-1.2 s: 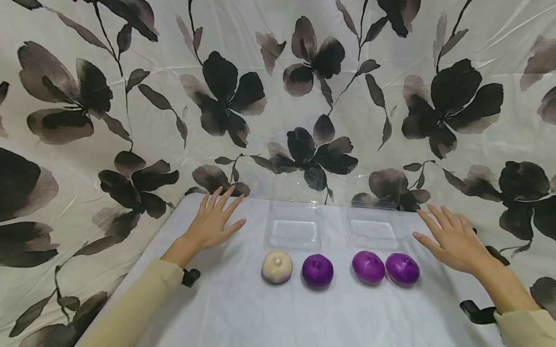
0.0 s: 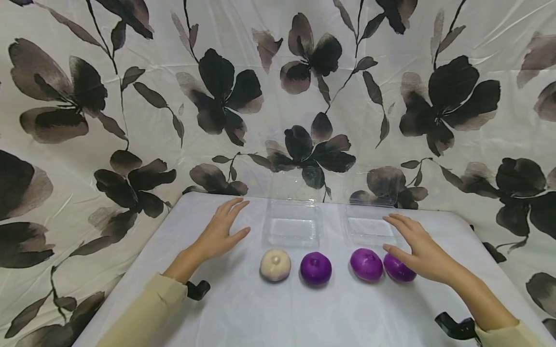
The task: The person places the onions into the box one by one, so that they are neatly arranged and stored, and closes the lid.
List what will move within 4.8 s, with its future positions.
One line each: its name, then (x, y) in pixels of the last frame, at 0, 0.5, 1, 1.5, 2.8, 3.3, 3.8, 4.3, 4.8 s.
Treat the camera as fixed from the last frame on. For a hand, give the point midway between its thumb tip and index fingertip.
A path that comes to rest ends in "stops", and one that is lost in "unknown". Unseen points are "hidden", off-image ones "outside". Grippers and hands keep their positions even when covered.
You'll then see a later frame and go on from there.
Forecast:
dark purple onion: (316, 269) (316, 269) (316, 269) (316, 269) (315, 268) (319, 246) (313, 232) (302, 225) (292, 224)
left hand: (242, 214) (247, 215) (249, 215) (254, 217) (259, 219) stops
right hand: (373, 231) (343, 237) (316, 250) (306, 263) (303, 265) (307, 244) (302, 229) (290, 221) (281, 220)

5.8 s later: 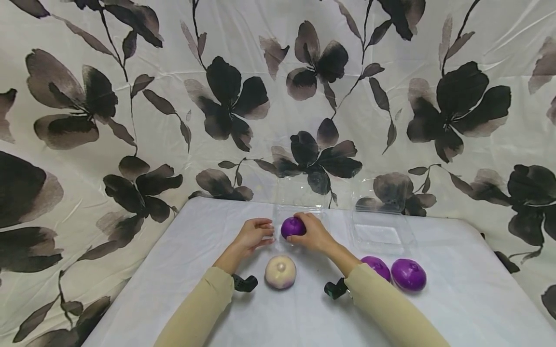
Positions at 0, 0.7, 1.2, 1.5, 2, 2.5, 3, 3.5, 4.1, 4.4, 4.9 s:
cream-white onion: (281, 273) (281, 273) (281, 273) (281, 273) (281, 273) (281, 273) (280, 273) (280, 272) (286, 265) (299, 252) (310, 234)
right hand: (282, 226) (277, 227) (279, 225) (281, 221) (285, 240) (278, 261) (269, 271) (267, 269) (276, 261) (287, 249) (299, 232)

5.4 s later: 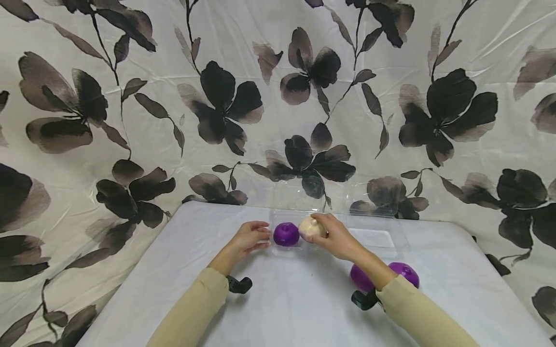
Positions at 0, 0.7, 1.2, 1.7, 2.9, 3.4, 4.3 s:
right hand: (301, 225) (299, 229) (298, 233) (297, 233) (312, 193) (313, 191) (320, 193)

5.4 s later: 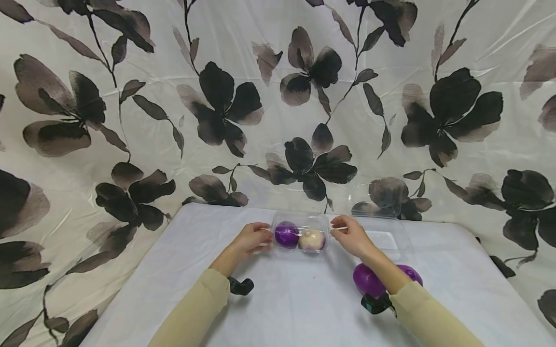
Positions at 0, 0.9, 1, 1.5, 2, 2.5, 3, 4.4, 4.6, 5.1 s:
left hand: (263, 230) (262, 238) (262, 238) (264, 239) (264, 239) (263, 239) (263, 238) (255, 238) (251, 238) (252, 232)
right hand: (322, 226) (321, 237) (321, 238) (319, 241) (317, 242) (317, 242) (317, 242) (331, 241) (341, 244) (357, 244)

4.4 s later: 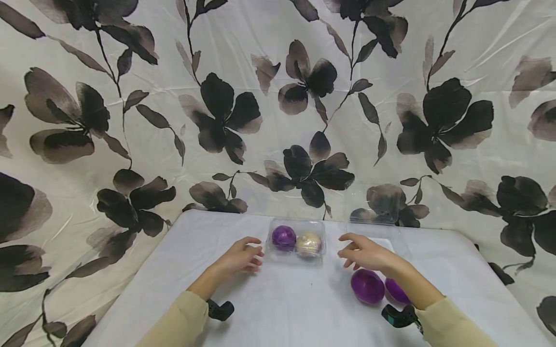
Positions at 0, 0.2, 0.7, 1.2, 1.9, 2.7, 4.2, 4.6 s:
bright purple onion: (400, 288) (400, 288) (400, 288) (400, 288) (400, 288) (400, 288) (403, 287) (407, 271)
left hand: (253, 244) (250, 243) (251, 237) (285, 230) (312, 222) (333, 229) (342, 242) (341, 242)
right hand: (329, 247) (338, 249) (354, 249) (376, 257) (396, 265) (391, 272) (389, 276) (393, 262)

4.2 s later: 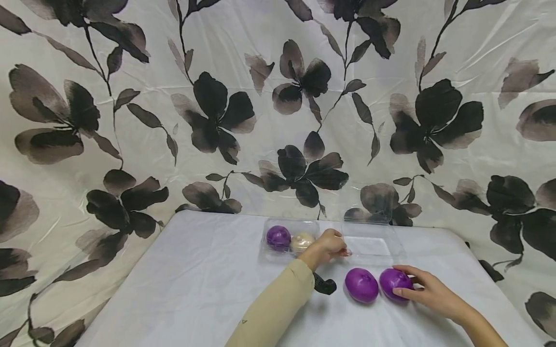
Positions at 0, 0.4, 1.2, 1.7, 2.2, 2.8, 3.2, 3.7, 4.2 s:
bright purple onion: (396, 285) (400, 269) (377, 238) (368, 238) (364, 240) (359, 238) (357, 241) stops
right hand: (383, 274) (387, 260) (365, 232) (358, 230) (352, 233) (348, 232) (346, 236) (351, 235) (359, 240)

